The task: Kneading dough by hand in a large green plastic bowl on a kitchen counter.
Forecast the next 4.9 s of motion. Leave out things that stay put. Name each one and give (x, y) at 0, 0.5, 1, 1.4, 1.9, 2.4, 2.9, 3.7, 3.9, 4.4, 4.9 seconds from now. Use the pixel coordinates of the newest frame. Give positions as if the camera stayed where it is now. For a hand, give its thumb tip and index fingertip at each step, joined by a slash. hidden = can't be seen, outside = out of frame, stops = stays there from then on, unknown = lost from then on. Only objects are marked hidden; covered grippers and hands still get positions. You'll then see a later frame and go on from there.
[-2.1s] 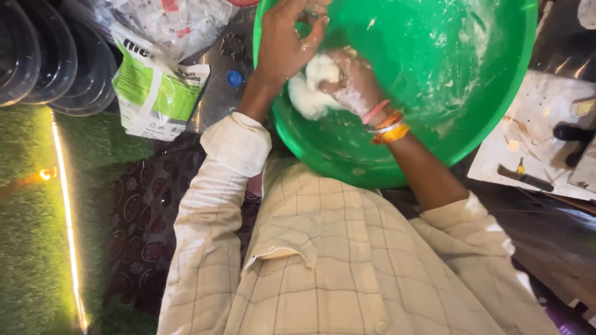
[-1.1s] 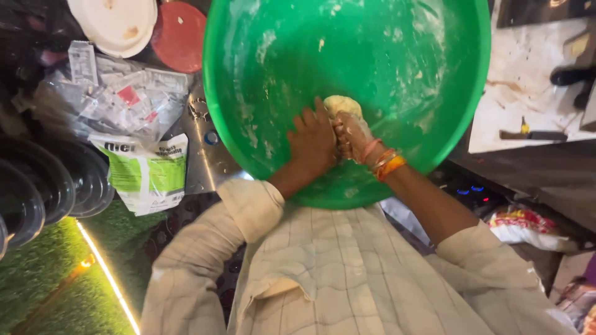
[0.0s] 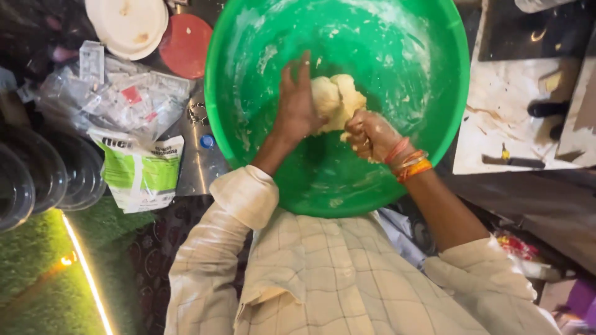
large lump of dough: (335, 102) (334, 71) (342, 93) (356, 61) (349, 54) (347, 54) (370, 75) (354, 102) (348, 79) (347, 78) (340, 85)
left hand: (330, 126)/(308, 58) (305, 81)/(299, 68) (321, 91)/(313, 75) (328, 99)/(312, 71) (346, 22)/(344, 47) (368, 11)/(346, 49) (366, 49)/(340, 27) (357, 55)/(351, 51) (364, 50)/(359, 43) (368, 34)/(346, 49) (324, 135)/(327, 99)
right hand: (351, 119)/(362, 127) (319, 63)/(322, 69) (346, 70)/(347, 73) (342, 52)/(343, 61) (345, 54)/(334, 61) (375, 59)/(369, 68) (385, 63)/(404, 50) (367, 76)/(371, 69) (357, 58)/(366, 46) (355, 48)/(363, 61) (362, 122)/(364, 103)

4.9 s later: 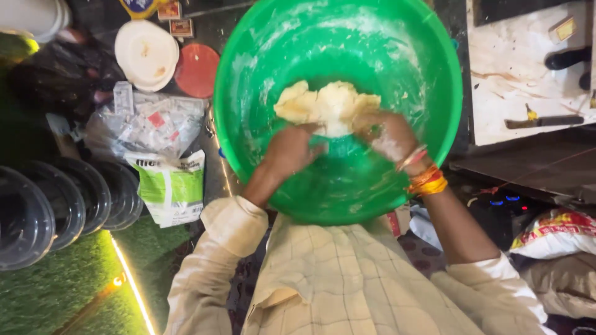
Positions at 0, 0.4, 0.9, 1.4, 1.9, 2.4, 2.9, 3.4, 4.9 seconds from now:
large lump of dough: (328, 105) (313, 75) (319, 74) (341, 90) (325, 105) (323, 99) (332, 116) (324, 123) (343, 117)
left hand: (322, 153)/(319, 120) (344, 81)/(323, 53) (336, 55)/(324, 58) (324, 78)/(310, 71) (319, 80)/(308, 72) (328, 73)/(316, 70) (327, 88)/(317, 63) (321, 91)/(313, 87) (327, 156)/(313, 113)
right hand: (356, 134)/(353, 116) (330, 100)/(336, 65) (328, 81)/(335, 67) (357, 102)/(359, 68) (333, 95)/(338, 78) (325, 78)/(335, 72) (335, 80)/(342, 84) (323, 98)/(324, 89) (340, 115)/(342, 114)

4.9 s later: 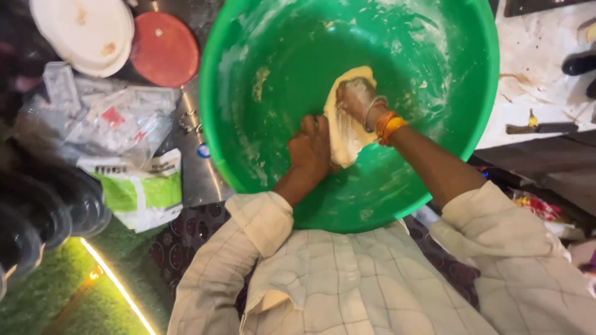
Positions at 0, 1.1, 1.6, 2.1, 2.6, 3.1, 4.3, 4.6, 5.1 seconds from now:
large lump of dough: (348, 117) (339, 133) (334, 137) (331, 143) (332, 142) (343, 131) (332, 139) (333, 144) (336, 147)
small piece of dough: hidden hidden (422, 62) (371, 4) (299, 13) (360, 6) (256, 117) (345, 66) hidden
left hand: (334, 170)/(318, 124) (349, 169)/(344, 97) (353, 159)/(366, 96) (347, 168)/(370, 114) (353, 171)/(377, 114) (357, 155)/(376, 102) (389, 129)/(394, 106) (359, 166)/(374, 111) (270, 141)/(244, 119)
right hand: (341, 108)/(343, 106) (400, 75)/(415, 55) (401, 58)/(418, 50) (362, 32)/(370, 4) (312, 18)/outside outside (261, 116)/(262, 106) (359, 74)/(358, 60) (336, 172)/(314, 137)

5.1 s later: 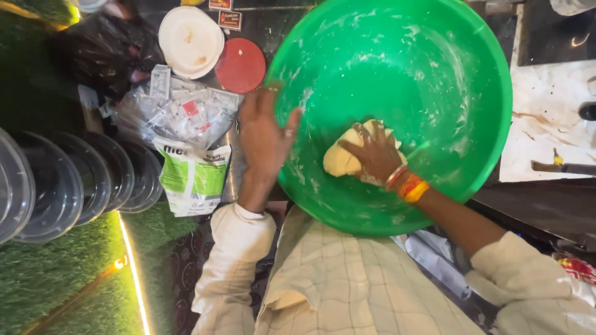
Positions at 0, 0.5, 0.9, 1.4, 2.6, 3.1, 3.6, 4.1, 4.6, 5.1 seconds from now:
large green plastic bowl: (386, 110) (403, 108) (402, 120) (407, 123) (406, 124) (401, 123) (396, 125) (407, 124) (405, 141) (409, 143)
large lump of dough: (359, 151) (328, 86) (313, 148) (377, 60) (410, 62) (320, 149) (418, 154) (440, 112) (443, 146) (500, 101)
left hand: (305, 112)/(288, 88) (291, 113)/(282, 103) (285, 110)/(283, 102) (284, 117)/(282, 111) (288, 122)/(280, 118) (289, 110)/(281, 108) (297, 109)/(289, 104) (302, 124)/(293, 97) (309, 115)/(304, 100) (315, 122)/(311, 96)
right hand: (353, 176)/(340, 136) (327, 85)/(337, 59) (318, 149)/(317, 136) (381, 51)/(388, 53) (390, 67)/(406, 60) (325, 165)/(320, 138) (403, 174)/(424, 135) (429, 108)/(443, 84) (441, 157)/(444, 136) (491, 106)/(500, 88)

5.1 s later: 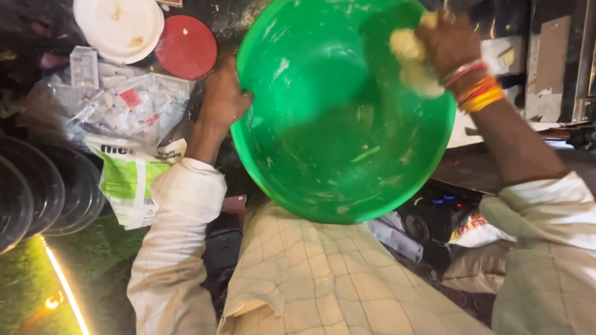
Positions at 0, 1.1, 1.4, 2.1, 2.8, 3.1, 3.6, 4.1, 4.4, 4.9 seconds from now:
large green plastic bowl: (343, 104) (342, 113) (344, 111) (322, 97) stops
large lump of dough: (416, 58) (359, 73) (381, 138) (391, 102) (390, 138) (447, 134) (360, 107) (330, 40) (352, 99) (347, 108)
left hand: (245, 91)/(236, 62) (246, 103)/(234, 71) (242, 103)/(228, 77) (371, 122)/(365, 100) (370, 129)/(361, 111) (375, 144)/(380, 102) (323, 130)/(321, 121) (328, 50)/(310, 35) (336, 51)/(326, 50) (316, 88)/(309, 93)
right hand: (409, 64)/(415, 45) (380, 83)/(377, 81) (375, 157)/(367, 136) (385, 144)/(386, 119) (434, 148)/(435, 138) (432, 168)/(431, 156) (316, 89)/(312, 75) (308, 68)/(316, 55) (318, 60)/(318, 47) (321, 84)/(325, 82)

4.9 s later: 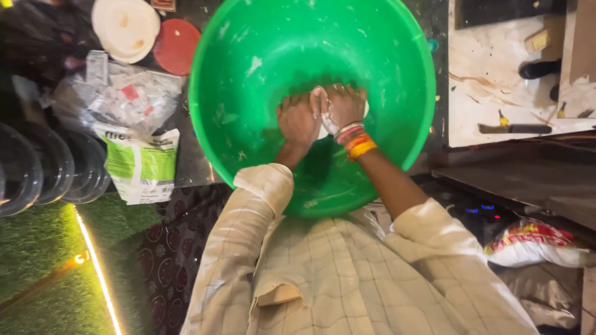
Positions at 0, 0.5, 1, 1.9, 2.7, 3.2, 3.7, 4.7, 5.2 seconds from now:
large lump of dough: (328, 116) (312, 71) (335, 124) (370, 196) stops
left hand: (318, 95)/(313, 99) (313, 62)/(307, 82) (321, 82)/(314, 88) (356, 81)/(353, 63) (352, 68)/(372, 73) (331, 62)/(343, 51) (331, 51)/(347, 41) (374, 126)/(371, 129) (345, 99)/(351, 101)
right hand: (322, 91)/(327, 88) (324, 65)/(327, 69) (351, 59)/(356, 39) (349, 75)/(374, 48) (359, 61)/(349, 82) (411, 72)/(353, 50) (416, 83)/(366, 50) (441, 69)/(402, 29) (457, 73)/(412, 35)

